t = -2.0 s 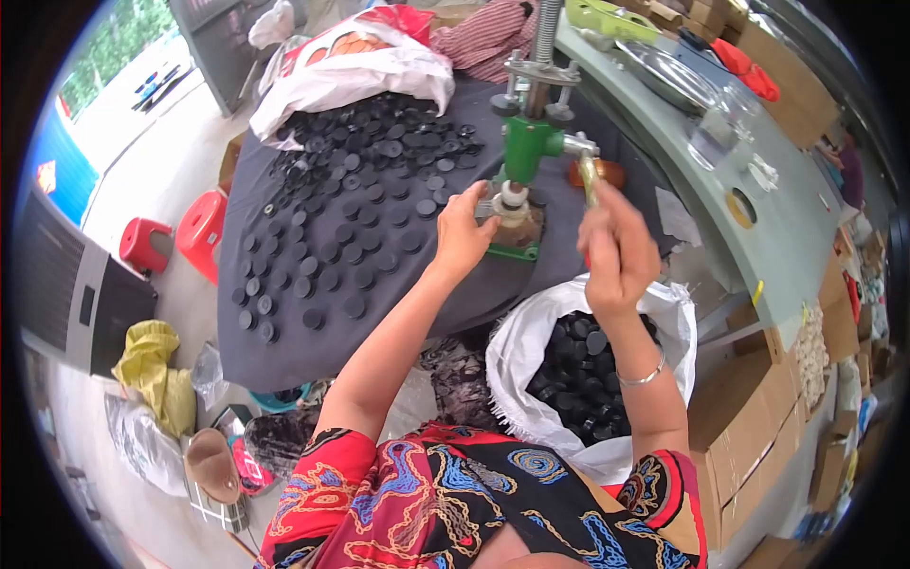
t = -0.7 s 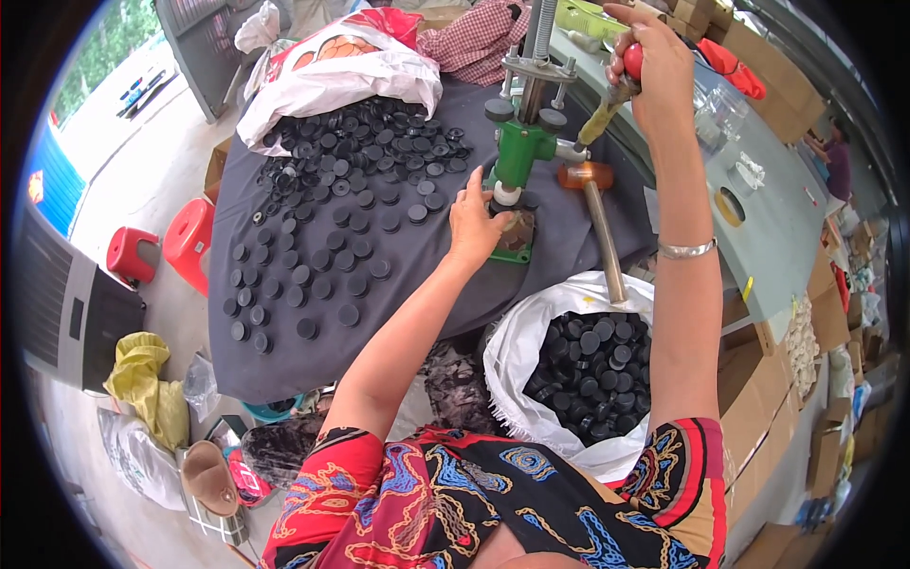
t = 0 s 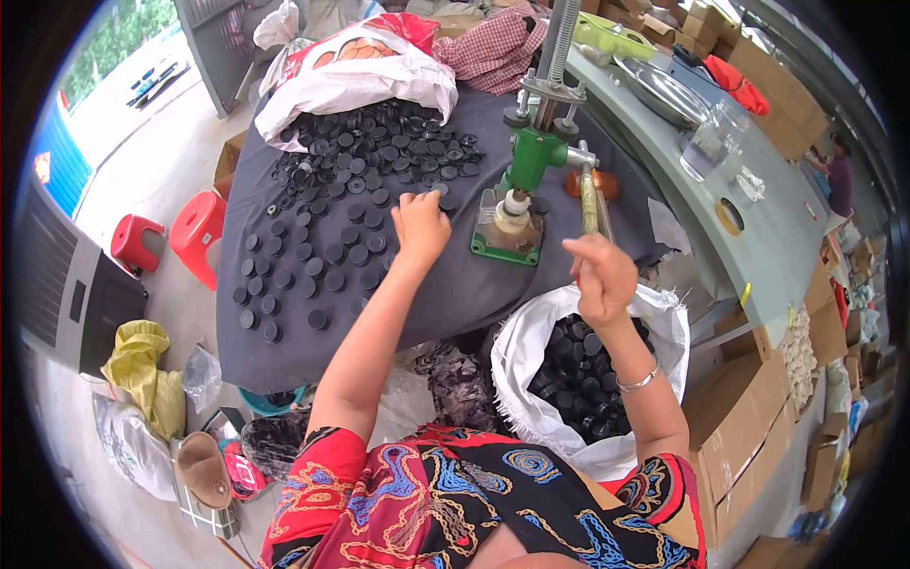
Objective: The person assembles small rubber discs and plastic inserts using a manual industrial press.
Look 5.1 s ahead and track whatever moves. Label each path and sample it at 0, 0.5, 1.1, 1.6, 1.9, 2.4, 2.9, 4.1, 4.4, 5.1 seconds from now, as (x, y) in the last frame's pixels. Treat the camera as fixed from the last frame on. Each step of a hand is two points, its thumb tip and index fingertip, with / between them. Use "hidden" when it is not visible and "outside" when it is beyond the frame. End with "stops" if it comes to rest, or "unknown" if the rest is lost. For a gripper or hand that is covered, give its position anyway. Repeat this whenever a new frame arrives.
press lever with red knob: (590, 228) (626, 123) (623, 153) (589, 222) (619, 153) (627, 128) (628, 130) (610, 202) (618, 148) (619, 128)
black round disc: (446, 212) (464, 210) (510, 214) hidden hidden hidden hidden hidden hidden hidden
black round disc: (446, 203) (446, 203) (446, 203) (457, 206) (464, 208) (476, 211) (507, 213) hidden hidden hidden
left hand: (438, 213)/(438, 196) (463, 218)/(457, 189) (516, 221)/(494, 178) (440, 201)/(443, 181) (445, 208)/(449, 200) (480, 222)/(467, 176) (510, 225)/(482, 178) (461, 194)/(465, 174) (440, 207)/(444, 192) (373, 182)/(376, 171)
right hand: (588, 257)/(572, 243) (645, 72)/(616, 52) (652, 119)/(621, 96) (581, 262)/(566, 252) (642, 113)/(610, 98) (649, 76)/(617, 59) (651, 80)/(618, 63) (621, 220)/(601, 211) (629, 111)/(603, 102) (640, 78)/(609, 69)

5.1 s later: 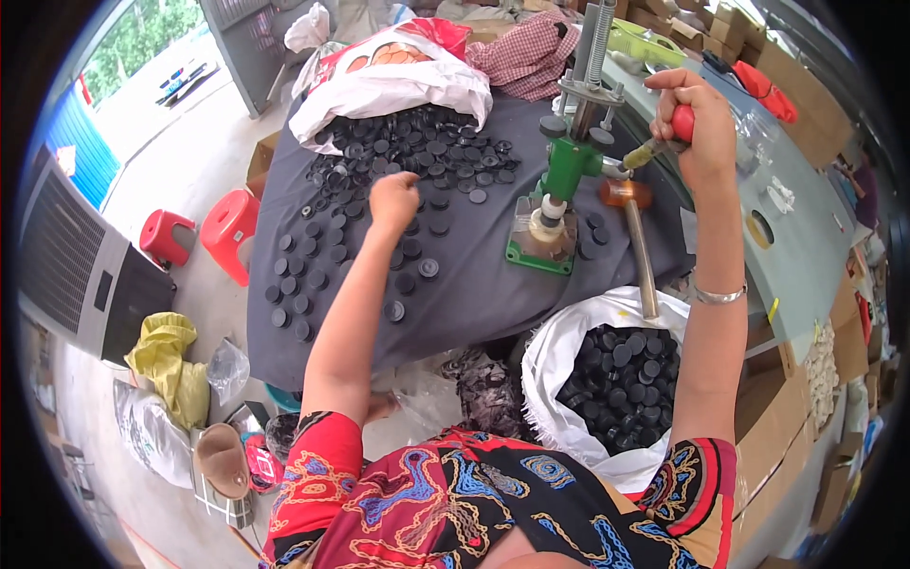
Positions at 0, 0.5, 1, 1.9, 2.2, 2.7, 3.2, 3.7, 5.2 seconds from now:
press lever with red knob: (660, 142) (667, 145) (666, 144) (622, 242) (652, 219) (654, 157) (660, 152) (664, 159) (656, 168)
black round disc: (438, 226) (438, 226) (438, 226) (438, 226) (459, 227) (494, 228) (531, 230) (545, 224) hidden
black round disc: (428, 267) (428, 267) (428, 267) (428, 267) (428, 267) (428, 267) (428, 267) (428, 267) (476, 248)
left hand: (412, 187)/(415, 176) (455, 201)/(451, 184) (536, 235)/(530, 191) (544, 225)/(518, 177) (458, 219)/(457, 212) (437, 235)/(439, 228) (532, 241)/(520, 197) (553, 229)/(525, 185) (481, 258)/(480, 228)
right hand: (680, 92)/(649, 82) (689, 97)/(658, 86) (688, 93)/(657, 83) (624, 277)/(607, 268) (657, 226)/(637, 220) (664, 117)/(640, 112) (681, 110)/(653, 102) (686, 119)/(657, 111) (680, 128)/(656, 122)

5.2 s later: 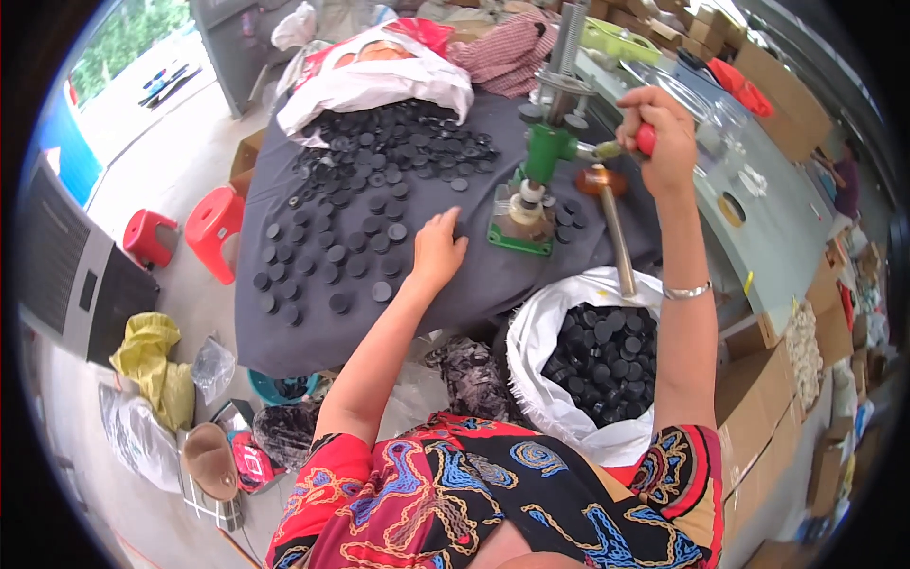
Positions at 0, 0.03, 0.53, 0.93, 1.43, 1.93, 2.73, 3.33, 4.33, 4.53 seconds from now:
press lever with red knob: (624, 145) (625, 145) (628, 146) (619, 178) (611, 206) (626, 148) (633, 137) (608, 208) (628, 144) (632, 145)
black round disc: (458, 232) (465, 229) (524, 206) (524, 207) hidden hidden hidden hidden hidden hidden
black round disc: (390, 265) (390, 265) (390, 265) (390, 265) hidden hidden (527, 206) hidden hidden hidden
black round disc: (381, 290) (381, 290) (381, 290) (381, 290) (381, 290) (381, 290) (381, 290) hidden (508, 213) (522, 206)
left hand: (463, 242)/(461, 213) (470, 237)/(466, 205) (526, 215)/(502, 170) (532, 212)/(503, 171) (419, 257)/(415, 237) (413, 260)/(408, 245) (533, 212)/(505, 169) (432, 250)/(427, 225) (511, 226)/(497, 186) (522, 218)/(507, 176)
right hand: (645, 110)/(622, 104) (644, 109)/(621, 103) (649, 112)/(623, 107) (636, 170)/(613, 165) (620, 210)/(603, 206) (643, 112)/(620, 106) (653, 98)/(626, 93) (618, 221)/(603, 217) (647, 108)/(624, 104) (651, 109)/(626, 104)

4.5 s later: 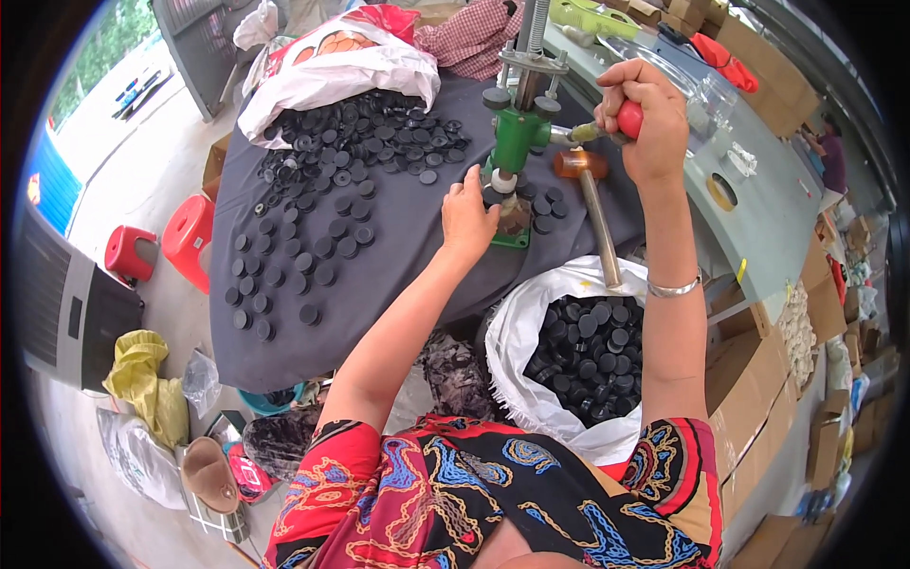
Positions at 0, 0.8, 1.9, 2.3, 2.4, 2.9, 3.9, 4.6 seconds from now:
press lever with red knob: (607, 128) (573, 203) (603, 132) (605, 131) (605, 137) (580, 197) (610, 117) (606, 118)
black round disc: (363, 235) hidden (483, 200) (494, 194) (497, 196) hidden hidden hidden
black round disc: (365, 188) (365, 188) (365, 188) (365, 188) (365, 188) (365, 188) (412, 208) (496, 194)
left hand: (493, 208)/(474, 165) (464, 223)/(447, 188) (484, 213)/(468, 167) (501, 200)/(474, 162) (505, 201)/(476, 164) (439, 196)/(431, 170) (418, 216)/(414, 202) (503, 203)/(478, 161)
right hand: (629, 86)/(599, 81) (568, 247)/(557, 241) (627, 93)/(600, 89) (631, 95)/(602, 88) (631, 104)/(604, 98) (580, 238)/(565, 234) (629, 73)/(603, 71) (631, 74)/(602, 73)

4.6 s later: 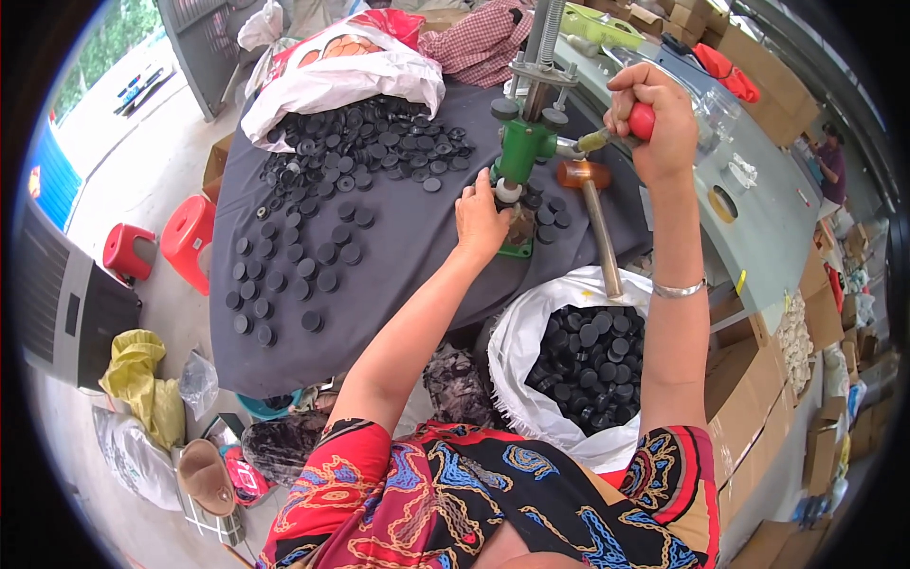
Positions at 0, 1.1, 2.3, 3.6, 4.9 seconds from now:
press lever with red knob: (616, 132) (615, 134) (587, 201) (612, 144) (580, 216)
black round disc: (364, 216) (403, 224) (492, 205) hidden hidden
black round disc: (346, 212) (346, 212) (346, 212) (496, 211) hidden
left hand: (507, 212)/(484, 170) (402, 230)/(402, 220) (498, 211)/(475, 173) (501, 223)/(477, 172) (492, 225)/(466, 179)
right hand: (641, 89)/(613, 87) (636, 90)/(611, 89) (602, 218)/(583, 215) (637, 109)/(610, 106) (576, 257)/(565, 250)

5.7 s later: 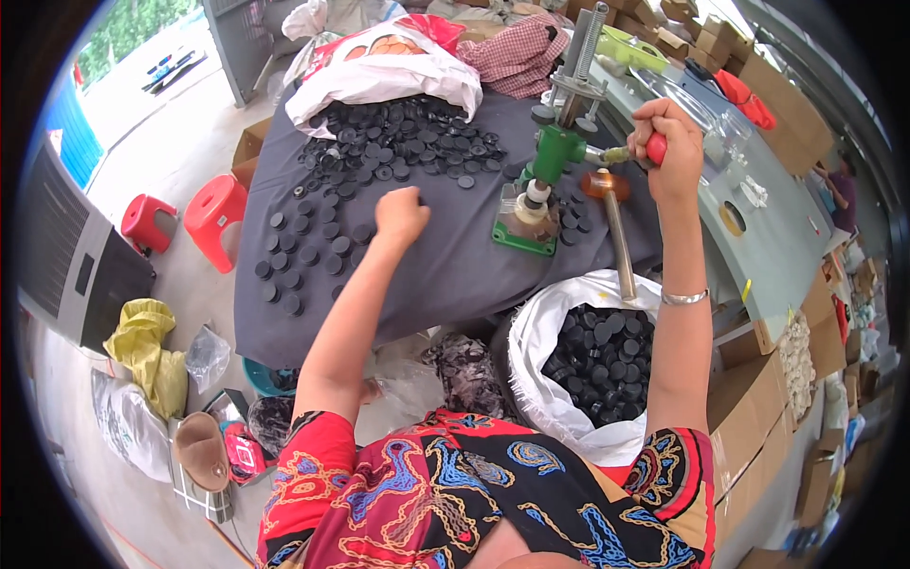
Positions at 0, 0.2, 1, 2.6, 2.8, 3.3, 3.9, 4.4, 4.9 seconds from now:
press lever with red knob: (634, 152) (636, 150) (640, 131) (631, 162) (634, 153) (633, 151) (639, 137) (603, 215) (618, 189)
black round disc: (422, 201) (502, 207) (534, 202) hidden hidden hidden hidden hidden hidden
black round disc: (386, 235) (386, 235) (386, 235) hidden hidden (503, 213) (531, 205) hidden hidden
left hand: (418, 208)/(415, 198) (501, 214)/(494, 181) (535, 213)/(511, 170) (385, 245)/(384, 240) (392, 243)/(391, 238) (503, 223)/(495, 196) (529, 214)/(514, 178) (507, 223)/(496, 190) (413, 221)/(407, 202)
right hand: (656, 120)/(635, 116) (659, 118)/(638, 113) (661, 84)/(639, 80) (654, 136)/(634, 132) (656, 121)/(636, 117) (658, 117)/(635, 114) (662, 98)/(637, 95) (599, 252)/(590, 247) (633, 185)/(618, 184)

